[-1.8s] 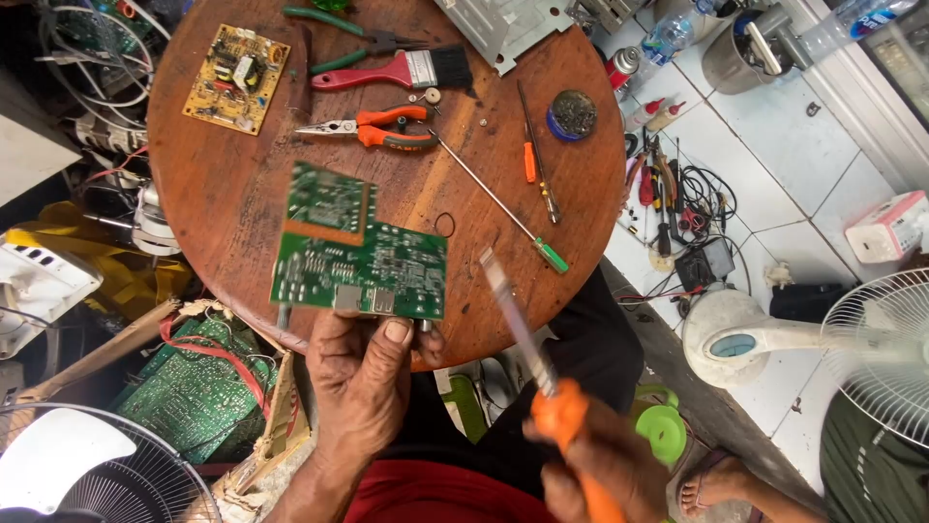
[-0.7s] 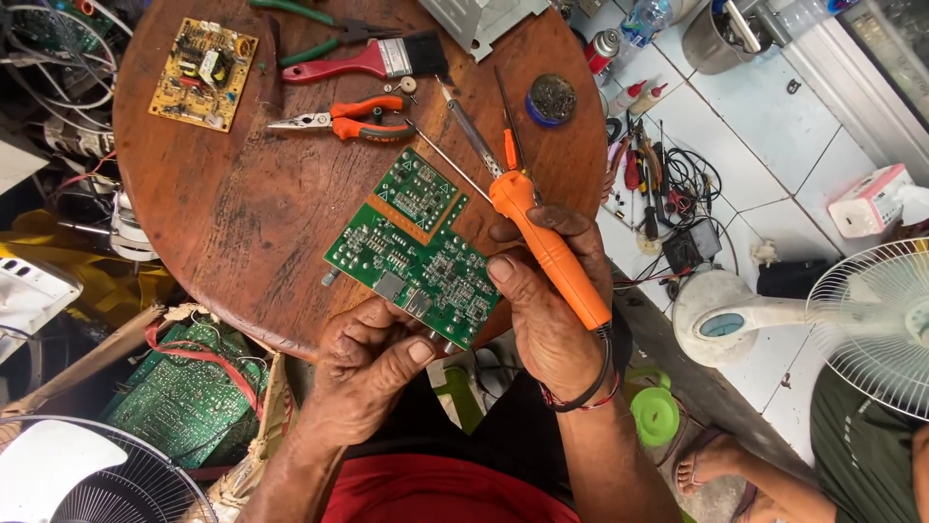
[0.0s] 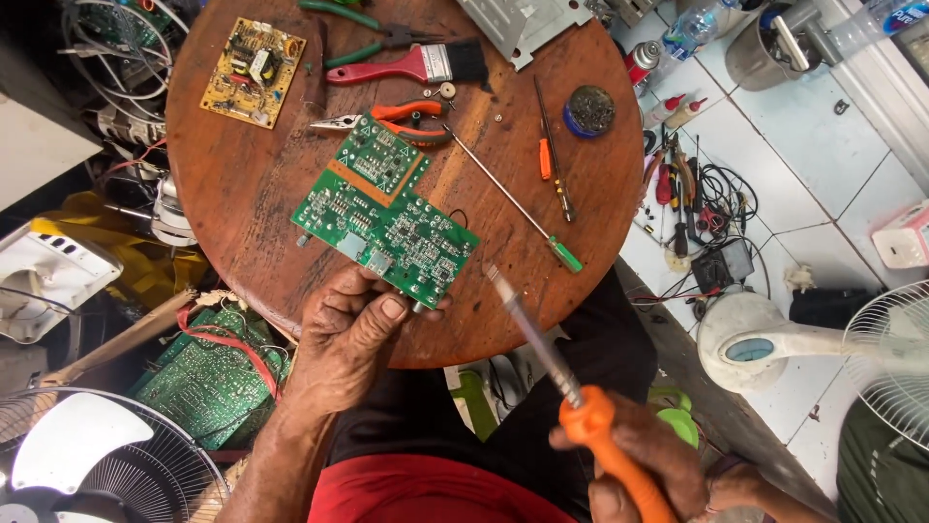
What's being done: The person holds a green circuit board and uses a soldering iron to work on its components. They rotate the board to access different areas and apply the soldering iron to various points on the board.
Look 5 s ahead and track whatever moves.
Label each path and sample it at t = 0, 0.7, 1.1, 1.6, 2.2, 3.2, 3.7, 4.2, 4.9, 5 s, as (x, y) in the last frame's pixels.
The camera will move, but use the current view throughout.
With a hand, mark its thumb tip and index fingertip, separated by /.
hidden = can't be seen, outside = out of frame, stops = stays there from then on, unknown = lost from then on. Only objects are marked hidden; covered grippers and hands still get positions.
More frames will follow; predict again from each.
green circuit board: (383, 216) (404, 218) (424, 221) (437, 226) (422, 220) (358, 247) (335, 323) (321, 315) (381, 281) (388, 277)
orange soldering iron: (586, 414) (559, 431) (579, 429) (592, 422) (604, 439) hidden hidden (546, 452) (598, 436) (612, 431)
left hand: (400, 304)/(415, 266) (405, 314)/(416, 264) (410, 320)/(432, 260) (421, 325)/(448, 273) (411, 325)/(435, 267) (427, 328)/(417, 309) (417, 340)/(426, 334) (429, 337)/(436, 292) (423, 358)/(406, 355) (420, 362)/(342, 394)
right hand: (597, 486)/(625, 435) (589, 477)/(594, 440) (621, 479)/(613, 433) (644, 473)/(631, 419) (650, 490)/(635, 434) unknown

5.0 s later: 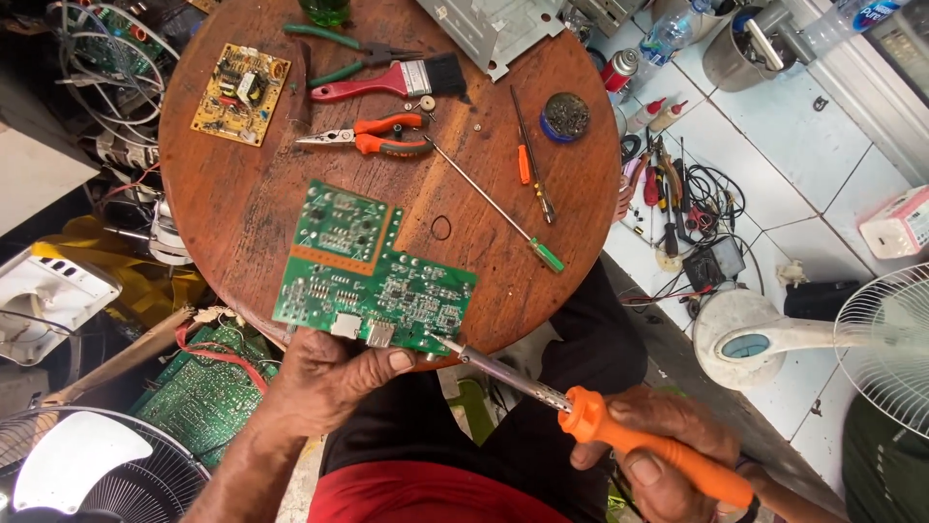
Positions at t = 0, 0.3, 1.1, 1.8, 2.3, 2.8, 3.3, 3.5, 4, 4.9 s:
green circuit board: (372, 280) (392, 276) (374, 260) (408, 254) (392, 253) (381, 254) (359, 255) (364, 245) (363, 238) (366, 236)
orange soldering iron: (585, 414) (603, 399) (587, 415) (587, 413) (600, 442) (570, 431) (526, 442) (519, 438) (505, 437) (504, 436)
left hand: (405, 361)/(330, 395) (404, 368)/(417, 355) (411, 350)/(340, 389) (404, 343)/(427, 331) (416, 349)/(424, 325) (413, 345)/(400, 345) (415, 330)/(416, 319) (404, 328)/(399, 292) (392, 320)/(389, 296) (394, 320)/(394, 294)
right hand: (638, 453)/(617, 405) (662, 429)/(637, 380) (643, 464)/(638, 413) (642, 459)/(625, 404) (645, 481)/(618, 438) (610, 485)/(601, 434) (539, 500)/(552, 459) (531, 491)/(543, 458) (515, 489)/(527, 457) (516, 486)/(525, 458)

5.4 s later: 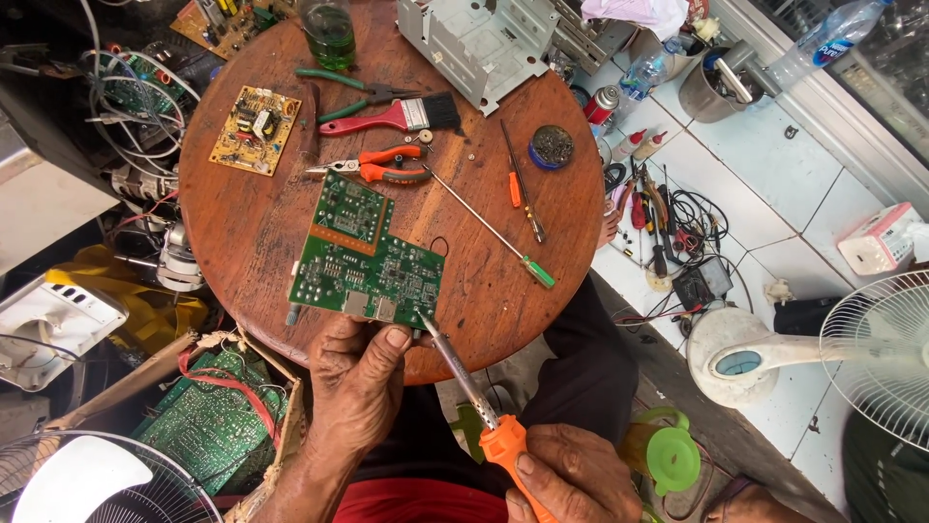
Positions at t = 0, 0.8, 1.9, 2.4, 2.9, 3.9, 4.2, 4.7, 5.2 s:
green circuit board: (363, 261) (408, 278) (461, 293) (455, 281) (460, 276) (455, 273) (468, 272) (425, 269) (399, 271)
orange soldering iron: (502, 440) (554, 265) (503, 205) (492, 218) (496, 221) (559, 301) (560, 326) (542, 329) (510, 389)
left hand: (404, 332)/(397, 310) (411, 355)/(422, 337) (421, 347)/(441, 327) (440, 359)/(425, 308) (454, 355)/(439, 304) (470, 350)/(448, 307) (460, 354)/(443, 302) (409, 332)/(396, 294) (389, 318)/(379, 290)
right hand: (517, 487)/(526, 456) (556, 328)/(559, 297) (499, 261)/(523, 224) (485, 243)/(504, 223) (491, 245)/(506, 225) (509, 348)/(530, 341) (504, 354)/(525, 356) (493, 355)/(508, 360) (498, 451)/(506, 413)

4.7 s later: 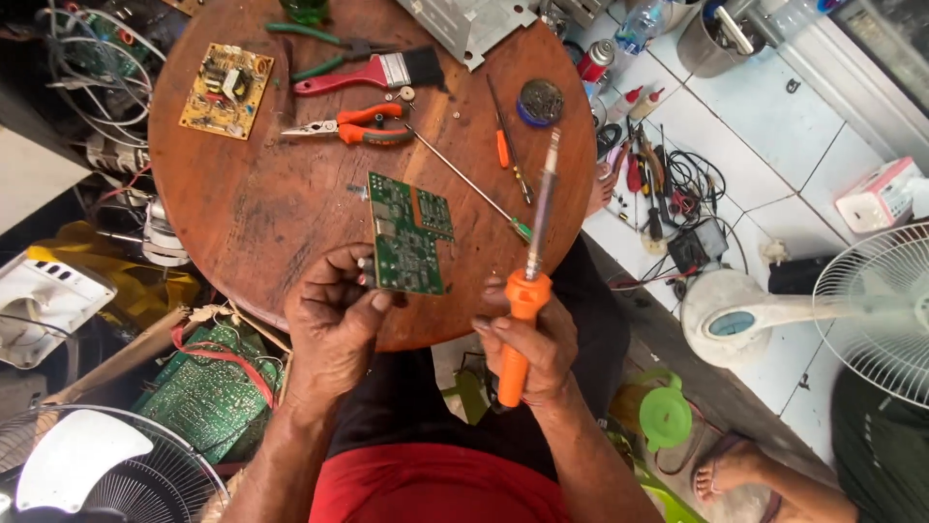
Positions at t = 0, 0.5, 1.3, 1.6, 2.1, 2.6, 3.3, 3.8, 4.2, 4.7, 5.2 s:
green circuit board: (408, 234) (384, 238) (382, 260) (380, 255) (340, 244) (367, 252) (371, 275) (373, 274) (381, 278) stops
orange soldering iron: (528, 291) (498, 353) (507, 374) (506, 375) (497, 375) (507, 378) (496, 377) (443, 371) (436, 366) (433, 355) (428, 353)
left hand: (393, 297)/(379, 260) (376, 286)/(365, 259) (367, 296)/(361, 295) (368, 297)/(367, 284) (376, 300)/(357, 296) (357, 296)/(371, 283) (317, 288)/(338, 261) (327, 286)/(337, 264) (335, 289)/(349, 265) stops
right hand: (479, 319)/(494, 323) (487, 413)/(494, 376) (507, 434)/(507, 393) (509, 433)/(507, 395) (505, 430)/(507, 392) (512, 433)/(516, 393) (506, 431)/(509, 391) (451, 440)/(448, 385) (446, 406)/(456, 373) (445, 389)/(452, 361) (440, 384)/(446, 357)

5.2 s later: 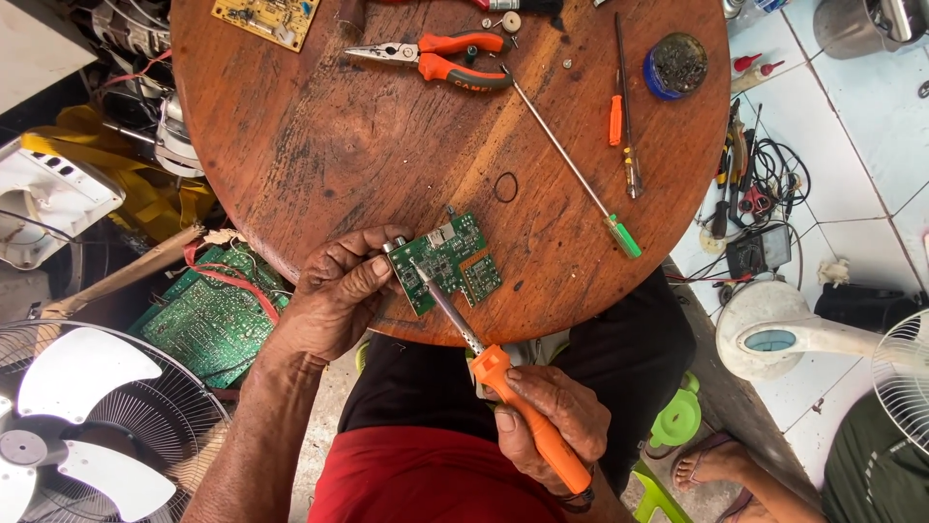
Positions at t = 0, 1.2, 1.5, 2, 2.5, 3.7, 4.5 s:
orange soldering iron: (491, 366) (491, 379) (484, 380) (494, 375) (501, 372) (485, 385) (480, 378)
right hand: (501, 408)/(511, 375) (501, 425)/(514, 394) (490, 425)/(503, 394) (510, 415)/(516, 382) (516, 415)/(522, 381) (492, 429)/(504, 399) (488, 419)/(499, 391)

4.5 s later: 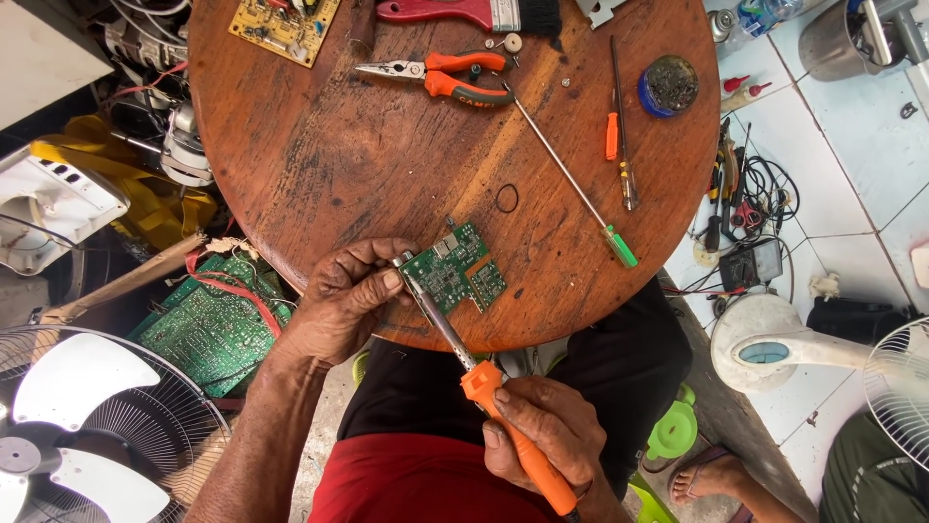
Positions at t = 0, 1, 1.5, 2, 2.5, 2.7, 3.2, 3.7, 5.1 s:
green circuit board: (450, 270) (450, 269) (448, 274) (449, 275) (441, 292) (439, 303) (449, 274) stops
orange soldering iron: (482, 382) (477, 382) (488, 379) (493, 370) (516, 331) (515, 324) (523, 372) (497, 382) (498, 393)
left hand: (399, 278)/(414, 250) (399, 277)/(411, 251) (398, 280)/(412, 254) (396, 281)/(413, 253) (390, 277)/(415, 251) (383, 281)/(416, 256) (396, 291)/(408, 254) (393, 300)/(400, 265) (392, 291)/(404, 264)
right hand: (489, 422)/(500, 394) (480, 425)/(490, 395) (494, 423)/(505, 393) (505, 408)/(513, 381) (547, 351)/(537, 332) (551, 336)/(539, 324) (545, 407)/(545, 376) (513, 421)/(522, 392) (501, 433)/(516, 401)

